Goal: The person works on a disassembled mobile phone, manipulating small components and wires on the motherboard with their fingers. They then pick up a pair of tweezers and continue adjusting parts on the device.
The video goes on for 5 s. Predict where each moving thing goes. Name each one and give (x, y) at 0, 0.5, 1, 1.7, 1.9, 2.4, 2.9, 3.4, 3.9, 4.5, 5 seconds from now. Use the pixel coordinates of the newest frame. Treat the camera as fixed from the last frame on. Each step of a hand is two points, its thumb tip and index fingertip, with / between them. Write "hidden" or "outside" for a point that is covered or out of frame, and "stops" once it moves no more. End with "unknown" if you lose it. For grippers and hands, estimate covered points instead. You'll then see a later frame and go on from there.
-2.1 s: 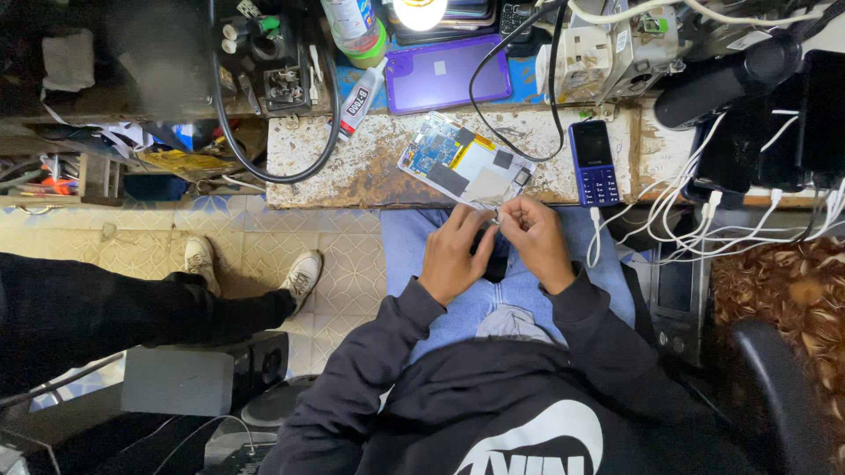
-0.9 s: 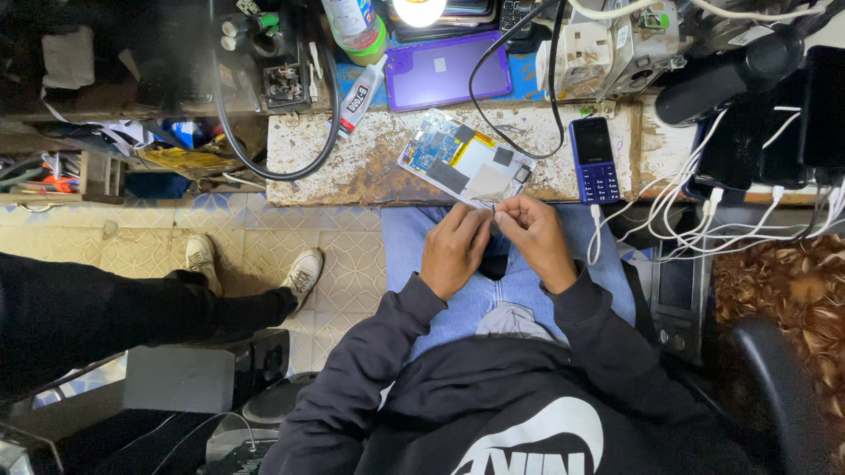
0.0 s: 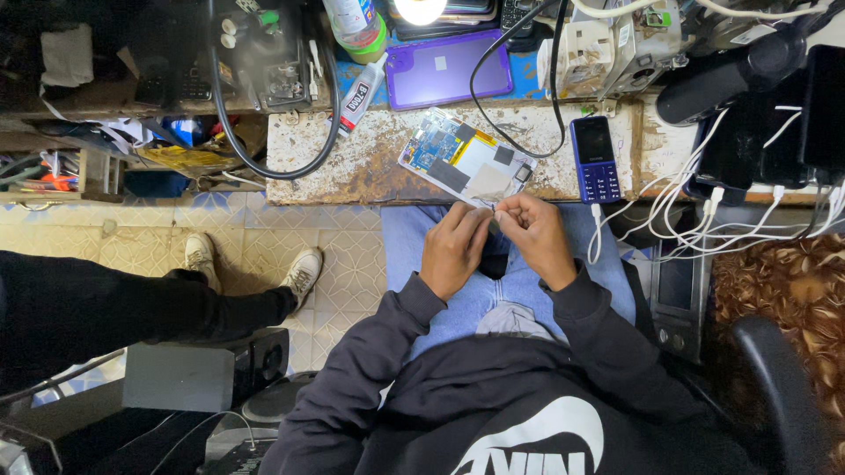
right hand: (498, 214)/(496, 209) (500, 216)/(502, 216) (513, 208)/(512, 204) (500, 216)/(497, 211) (500, 214)/(501, 212) (495, 209)/(495, 206) (493, 204)/(494, 201) (491, 207)/(492, 203) (491, 204)/(488, 199) (490, 206)/(489, 203) (528, 182)/(527, 182)

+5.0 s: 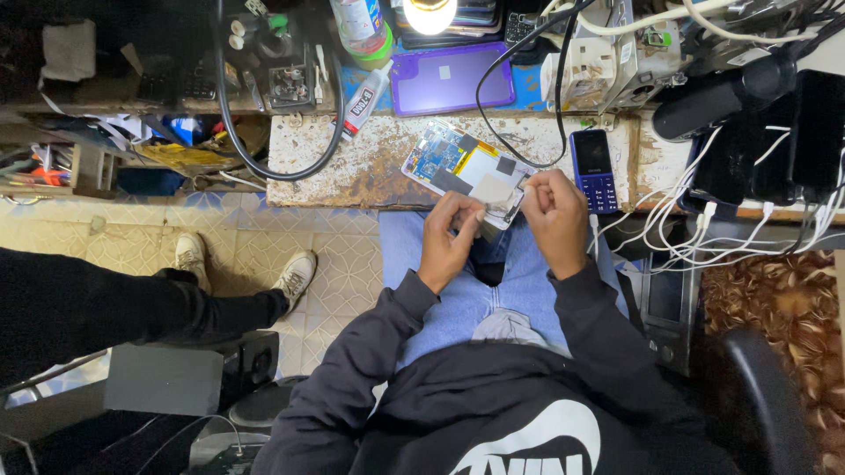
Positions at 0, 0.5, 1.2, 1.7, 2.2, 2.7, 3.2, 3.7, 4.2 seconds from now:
left hand: (482, 211)/(481, 210) (470, 197)/(472, 196) (466, 216)/(481, 187) (487, 213)/(489, 209) stops
right hand: (531, 188)/(530, 188) (526, 128)/(517, 121) (519, 137)/(518, 131) (526, 202)/(527, 197) (505, 216)/(511, 212) (499, 212)/(506, 210) stops

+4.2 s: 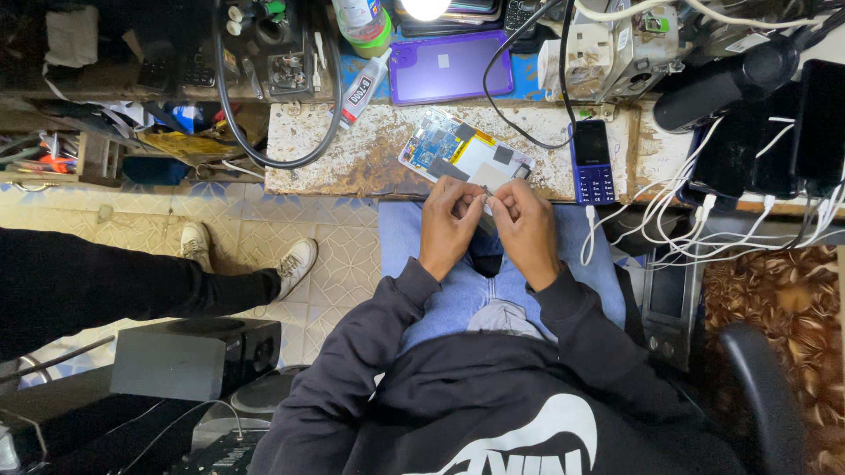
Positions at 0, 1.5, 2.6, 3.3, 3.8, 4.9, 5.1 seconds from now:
right hand: (492, 200)/(496, 199) (495, 197)/(498, 199) (499, 226)/(495, 214) (490, 225)/(483, 218) stops

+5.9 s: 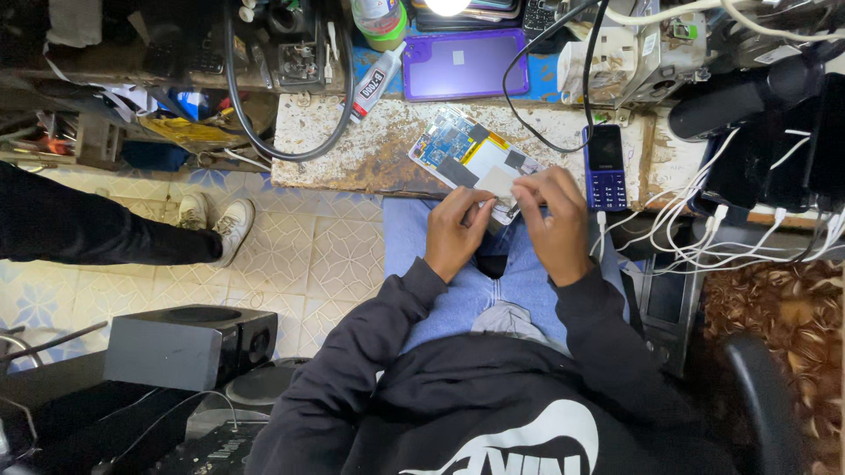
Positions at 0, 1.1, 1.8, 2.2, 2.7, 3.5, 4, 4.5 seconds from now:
left hand: (494, 202)/(493, 196) (496, 213)/(500, 207) (497, 222)/(496, 209) (491, 219)/(493, 212) (490, 219)/(490, 213) (496, 230)/(497, 223) (492, 217)/(493, 213) (491, 211)/(486, 205)
right hand: (511, 188)/(513, 180) (511, 216)/(510, 211) (504, 214)/(502, 214) (504, 218)/(504, 217) (500, 219)/(500, 218) (503, 217)/(504, 214) (507, 213)/(503, 213) (498, 208)/(497, 206)

